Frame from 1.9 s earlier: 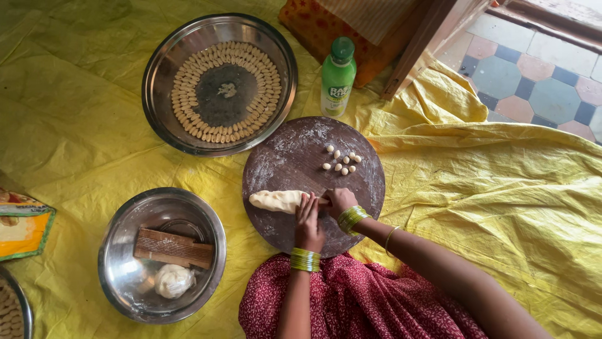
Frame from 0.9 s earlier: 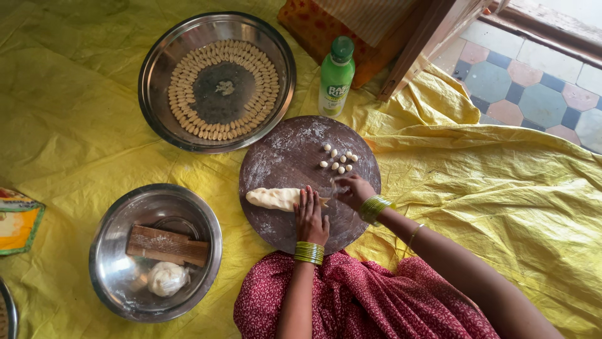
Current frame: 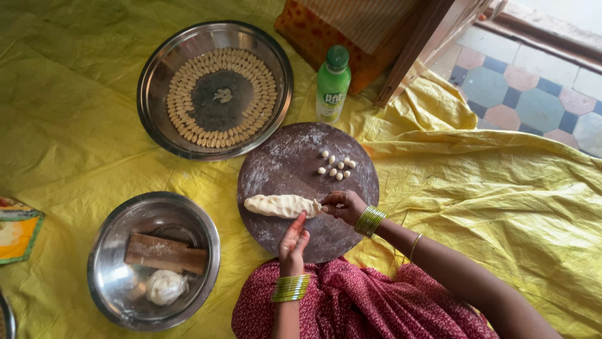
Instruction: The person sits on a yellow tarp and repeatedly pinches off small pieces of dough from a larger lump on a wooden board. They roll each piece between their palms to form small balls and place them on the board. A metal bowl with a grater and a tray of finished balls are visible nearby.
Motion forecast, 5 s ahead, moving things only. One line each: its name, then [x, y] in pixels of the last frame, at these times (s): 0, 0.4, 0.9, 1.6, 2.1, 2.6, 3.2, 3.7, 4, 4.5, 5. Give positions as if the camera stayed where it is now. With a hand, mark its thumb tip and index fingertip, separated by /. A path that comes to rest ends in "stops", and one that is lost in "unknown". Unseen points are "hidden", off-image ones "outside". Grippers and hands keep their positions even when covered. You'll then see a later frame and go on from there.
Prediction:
small dough ball: [325, 208] hidden hidden hidden hidden [300, 229] [315, 205] [328, 185] [315, 175] stops
left hand: [306, 231]/[303, 213] [283, 221]/[303, 202] [286, 220]/[311, 201] [299, 235]/[306, 206] [279, 223]/[298, 199] [280, 217]/[303, 196] [274, 223]/[299, 194] [295, 218]/[296, 209] [305, 223]/[305, 212] [318, 232]/[312, 206] [322, 234]/[315, 205]
right hand: [323, 211]/[318, 203] [305, 239]/[313, 230] [303, 271]/[294, 223] [314, 283]/[290, 237] [320, 285]/[292, 240] [317, 226]/[306, 199] [313, 227]/[314, 223] [334, 184]/[323, 182] [328, 211]/[322, 195] [321, 210]/[322, 204] [331, 208]/[329, 213]

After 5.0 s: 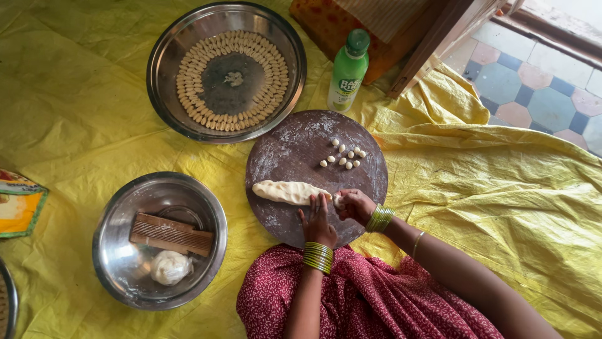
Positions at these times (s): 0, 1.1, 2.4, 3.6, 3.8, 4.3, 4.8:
small dough ball: [338, 201] [307, 225] hidden hidden [317, 217] [326, 190] [334, 167]
left hand: [325, 224]/[320, 194] [285, 205]/[302, 184] [287, 210]/[314, 187] [326, 211]/[329, 188] [293, 206]/[317, 186] [275, 212]/[306, 182] [301, 206]/[299, 197]
right hand: [336, 198]/[334, 202] [314, 227]/[312, 219] [313, 280]/[287, 231] [328, 248]/[306, 201] [335, 220]/[327, 174] [329, 252]/[314, 232] [334, 187]/[334, 174]

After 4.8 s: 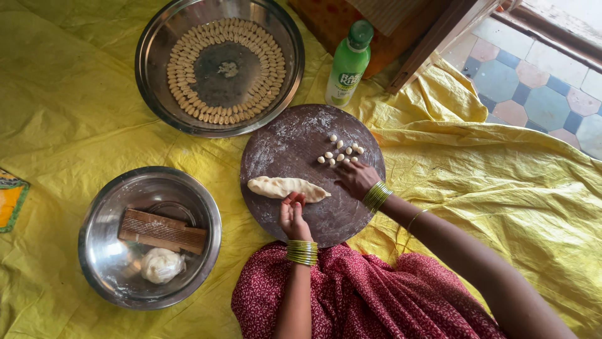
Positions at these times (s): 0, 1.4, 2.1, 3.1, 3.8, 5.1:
small dough ball: hidden [351, 192] hidden [311, 208] hidden hidden
left hand: [297, 201]/[296, 193] [317, 217]/[300, 183] [316, 216]/[302, 184] [281, 203]/[294, 184] [276, 204]/[294, 181] [273, 205]/[295, 180]
right hand: [332, 183]/[331, 169] [348, 186]/[348, 194] [320, 199]/[327, 188] [325, 227]/[306, 213] [310, 262]/[299, 220] [306, 270]/[294, 216]

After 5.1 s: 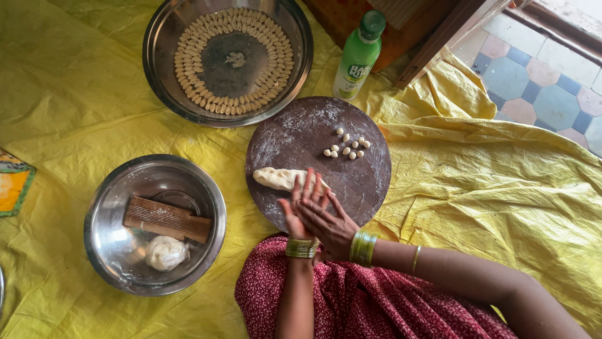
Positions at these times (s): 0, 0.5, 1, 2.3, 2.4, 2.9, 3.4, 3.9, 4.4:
small dough ball: hidden hidden [316, 221] [327, 198] [327, 198] [318, 196] [310, 193] [302, 191] [305, 189]
left hand: [275, 198]/[298, 174] [279, 198]/[305, 171] [276, 197]/[308, 170] [319, 193]/[333, 193] [321, 195]/[334, 197] [330, 203]/[331, 198] [331, 200]/[327, 190] [303, 189]/[299, 178] [302, 192]/[294, 178]
right hand: [307, 263]/[297, 210] [309, 264]/[298, 212] [318, 223]/[309, 210] [335, 193]/[333, 192] [334, 195]/[332, 193] [332, 199]/[334, 195] [331, 200]/[329, 190] [340, 185]/[337, 177] [333, 190]/[322, 169]

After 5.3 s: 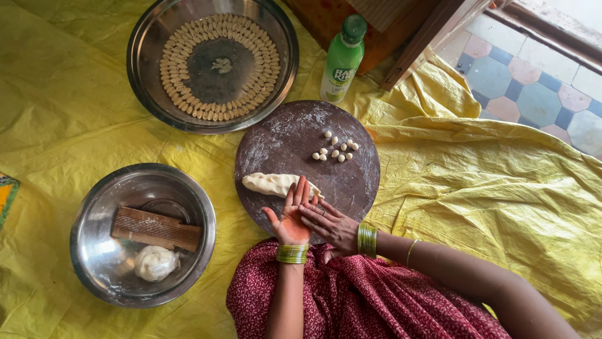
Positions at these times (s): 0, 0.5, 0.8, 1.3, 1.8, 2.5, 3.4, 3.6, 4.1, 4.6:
small dough ball: hidden hidden hidden [349, 188] [346, 164] stops
left hand: [260, 206]/[296, 179] [261, 207]/[305, 179] [259, 206]/[303, 176] [265, 199]/[282, 173] [294, 192]/[293, 177] [312, 214]/[317, 191] [270, 204]/[292, 187] [279, 202]/[300, 185] [270, 206]/[296, 180] [255, 205]/[273, 176]
right hand: [322, 262]/[302, 215] [322, 266]/[297, 221] [325, 213]/[312, 198] [333, 190]/[338, 187] [320, 199]/[323, 184] [324, 194]/[329, 198] [310, 265]/[293, 223] [305, 260]/[296, 212] stops

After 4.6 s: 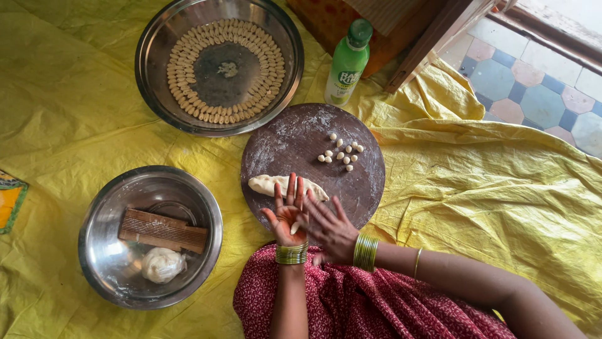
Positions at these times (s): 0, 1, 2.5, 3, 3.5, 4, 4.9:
small dough ball: [295, 227] [289, 230] hidden hidden hidden hidden [312, 222]
left hand: [258, 209]/[276, 181] [252, 209]/[276, 179] [282, 203]/[313, 181] [293, 202]/[323, 185] [285, 207]/[318, 186] [274, 207]/[310, 183] [269, 207]/[301, 176]
right hand: [310, 266]/[298, 217] [306, 270]/[290, 226] [305, 265]/[294, 209] [311, 257]/[297, 204] [314, 249]/[301, 197] [321, 258]/[303, 205] [316, 227]/[310, 216]

